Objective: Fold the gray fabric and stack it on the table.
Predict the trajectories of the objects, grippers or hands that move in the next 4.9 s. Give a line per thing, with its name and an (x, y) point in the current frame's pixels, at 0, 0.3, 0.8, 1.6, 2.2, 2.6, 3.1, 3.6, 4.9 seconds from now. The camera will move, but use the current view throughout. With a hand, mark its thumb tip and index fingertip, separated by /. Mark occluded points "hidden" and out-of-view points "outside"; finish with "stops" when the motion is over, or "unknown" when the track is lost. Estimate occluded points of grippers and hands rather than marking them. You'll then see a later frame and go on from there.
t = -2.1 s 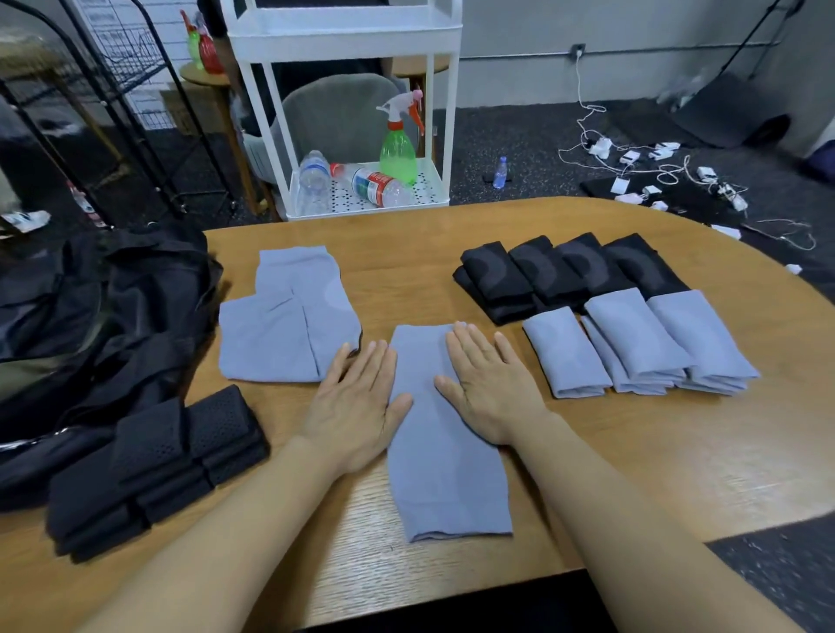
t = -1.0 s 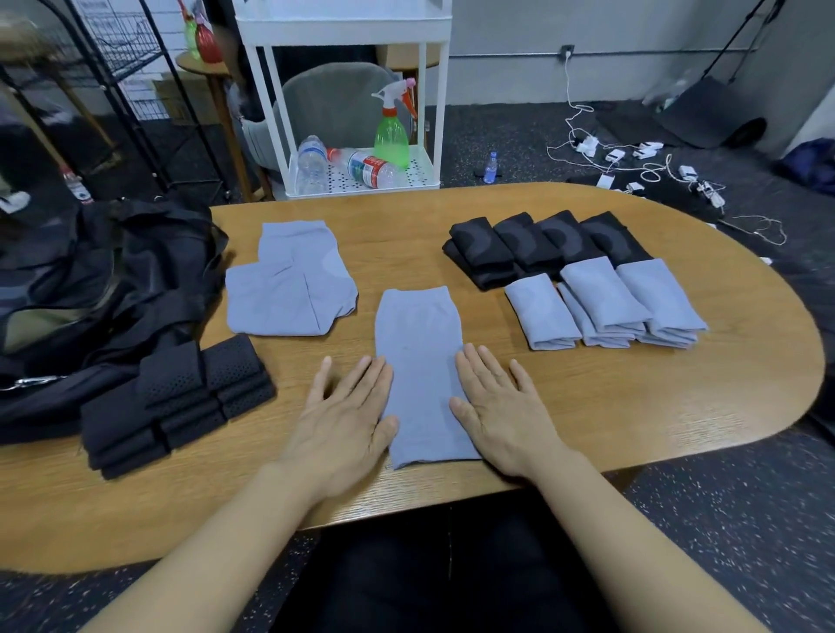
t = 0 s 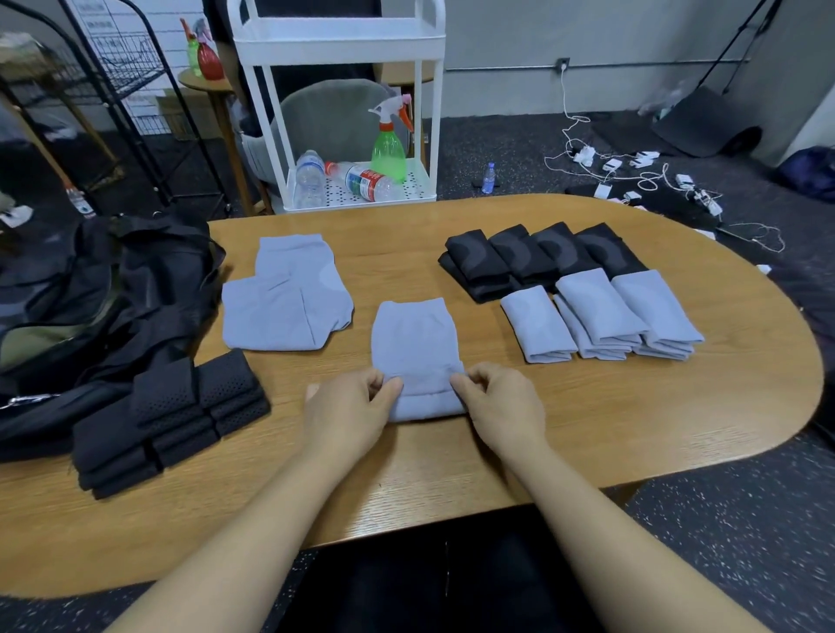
gray fabric sleeve: (417, 362) (417, 358) (418, 356) (425, 355) (447, 356) (433, 346) (438, 363) (438, 390) (446, 373)
left hand: (392, 370)/(379, 397) (388, 366)/(376, 392) (377, 369)/(375, 384) (409, 400)/(384, 389) (399, 368)/(398, 348) (449, 377)/(442, 391) (421, 391)/(415, 375) (422, 398)/(424, 388) (427, 408)/(422, 411)
right hand: (456, 373)/(460, 393) (457, 365)/(471, 386) (484, 360)/(488, 384) (429, 424)/(437, 394) (424, 416)/(422, 387) (471, 345)/(464, 348) (457, 403)/(477, 398) (470, 392)/(464, 386) (473, 417)/(470, 407)

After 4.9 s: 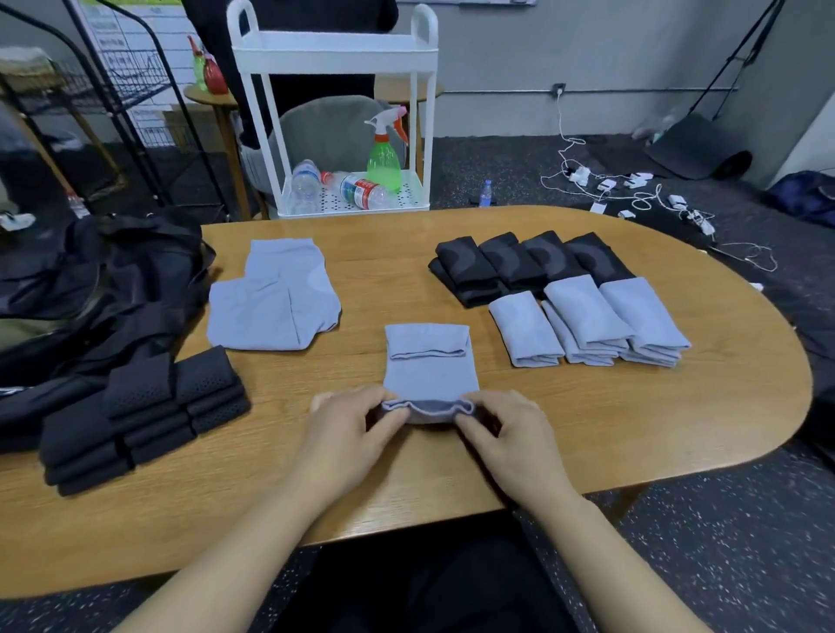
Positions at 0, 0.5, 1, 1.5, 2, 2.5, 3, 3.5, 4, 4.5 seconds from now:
gray fabric sleeve: (429, 373) (432, 361) (430, 360) (439, 354) (435, 364) (425, 391) (432, 376) (424, 367) (428, 368) (417, 368)
left hand: (408, 407)/(404, 412) (412, 346)/(397, 363) (404, 350)/(385, 362) (433, 399)/(443, 369) (413, 407)/(411, 388) (412, 421)/(417, 418) (414, 380)/(411, 386) (389, 342)/(383, 357) (382, 351)/(392, 352) (412, 395)/(405, 365)
right hand: (456, 419)/(454, 408) (467, 356)/(473, 372) (474, 352)/(484, 366) (483, 361)/(478, 359) (458, 397)/(464, 382) (465, 433)/(471, 428) (461, 374)/(468, 387) (453, 328)/(466, 340) (462, 330)/(480, 342) (423, 394)/(430, 362)

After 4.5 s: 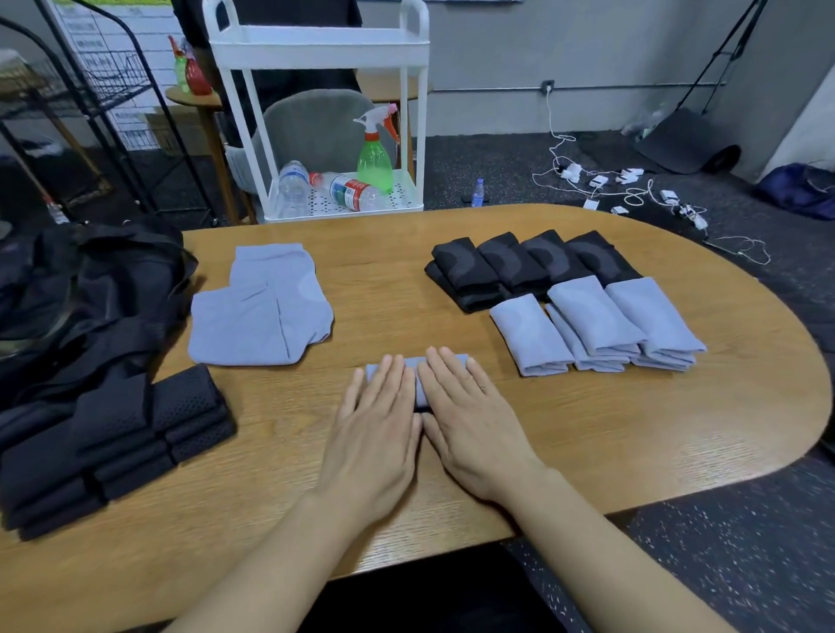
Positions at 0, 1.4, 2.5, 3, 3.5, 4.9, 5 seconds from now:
gray fabric sleeve: (417, 381) (414, 376) (408, 376) (414, 389) (447, 385) (546, 331) (545, 329)
left hand: (413, 411)/(404, 378) (380, 351)/(376, 346) (400, 395)/(388, 352) (374, 371)/(358, 385) (437, 344)/(431, 346) (542, 293)/(542, 299) (539, 300)/(540, 301)
right hand: (425, 409)/(431, 373) (443, 353)/(445, 344) (418, 394)/(421, 347) (446, 372)/(458, 378) (473, 406)/(491, 409) (582, 344)/(579, 353) (574, 347)/(568, 347)

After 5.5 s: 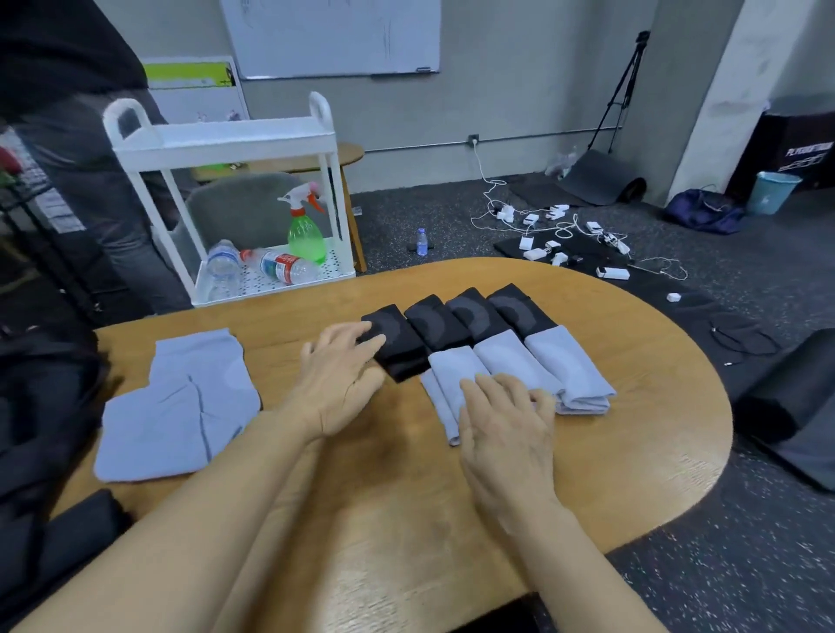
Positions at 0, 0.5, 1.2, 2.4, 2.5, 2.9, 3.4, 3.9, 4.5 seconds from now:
gray fabric sleeve: (151, 431) (144, 435) (196, 437) (244, 349) (263, 374) (338, 473) (348, 489) (344, 492) (335, 491)
left hand: (379, 369)/(391, 331) (192, 412)/(194, 390) (142, 408)/(158, 403) (160, 307)/(140, 368) (174, 324)/(137, 387) (274, 404)/(238, 446) (297, 411)/(295, 398) (327, 453)/(291, 406) (268, 456)/(239, 417)
right hand: (481, 410)/(473, 408) (255, 435)/(264, 440) (196, 380)/(212, 389) (260, 291)/(281, 308) (283, 310)/(303, 326) (363, 392)/(370, 409) (337, 405)/(335, 406) (315, 429)/(349, 381) (349, 425)/(377, 383)

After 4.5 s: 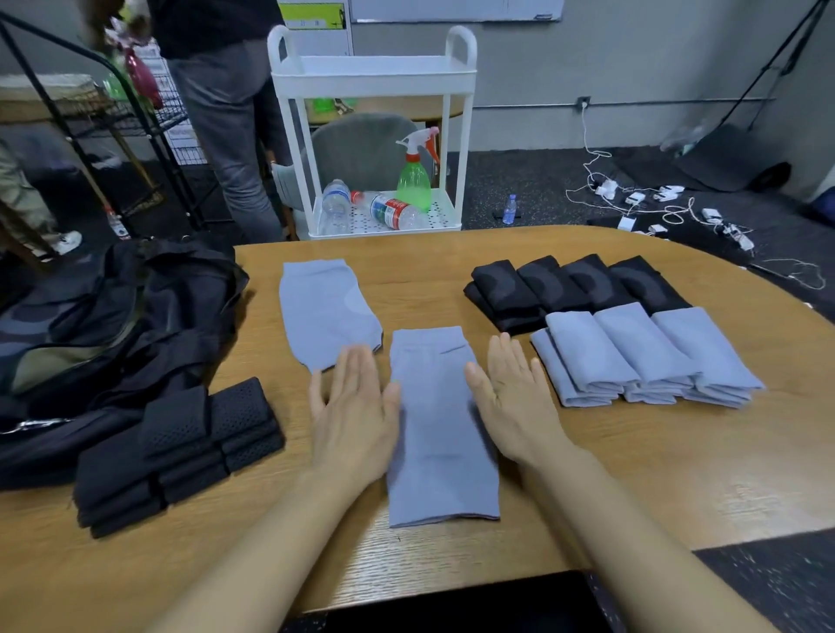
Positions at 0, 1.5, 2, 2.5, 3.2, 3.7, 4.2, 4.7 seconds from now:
gray fabric sleeve: (438, 426) (438, 422) (442, 419) (437, 402) (435, 393) (436, 393) (435, 389) (456, 400)
left hand: (395, 377)/(365, 339) (424, 522)/(422, 480) (407, 490)/(416, 483) (419, 430)/(392, 456) (412, 410)/(390, 425) (403, 415)/(415, 414) (480, 476)/(424, 400) (414, 410)/(402, 372)
right hand: (469, 365)/(494, 332) (462, 482)/(449, 438) (464, 528)/(447, 465) (477, 433)/(483, 446) (475, 402)/(494, 407) (503, 396)/(514, 422) (467, 446)/(471, 410) (424, 488)/(444, 447)

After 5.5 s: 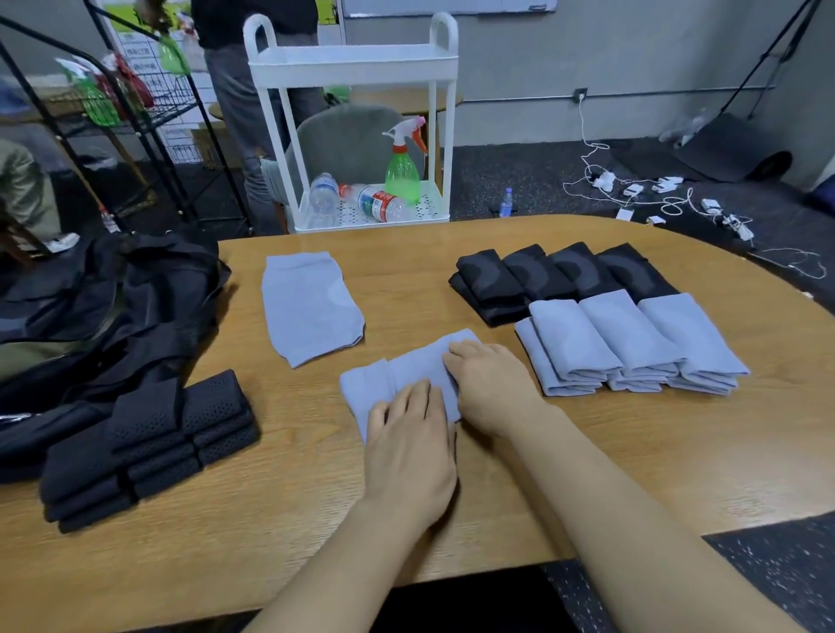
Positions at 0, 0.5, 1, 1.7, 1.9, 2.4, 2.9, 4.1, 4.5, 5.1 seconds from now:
gray fabric sleeve: (410, 378) (421, 392) (424, 405) (423, 419) (429, 426) (426, 407) (431, 409) (434, 408) (433, 415) (433, 405)
left hand: (447, 420)/(436, 416) (426, 413)/(420, 399) (404, 412)/(415, 395) (411, 500)/(407, 455) (395, 482)/(391, 474) (418, 475)/(400, 439) (398, 410)/(378, 432) (407, 454)/(414, 413) (403, 447)/(404, 444) (409, 423)/(403, 431)
right hand: (456, 375)/(453, 373) (451, 426)/(468, 439) (465, 421)/(464, 424) (450, 486)/(444, 423) (465, 519)/(447, 434) (460, 435)/(467, 452) (459, 400)/(466, 408) (443, 464)/(460, 425) (460, 478)/(461, 442) (464, 431)/(459, 426)

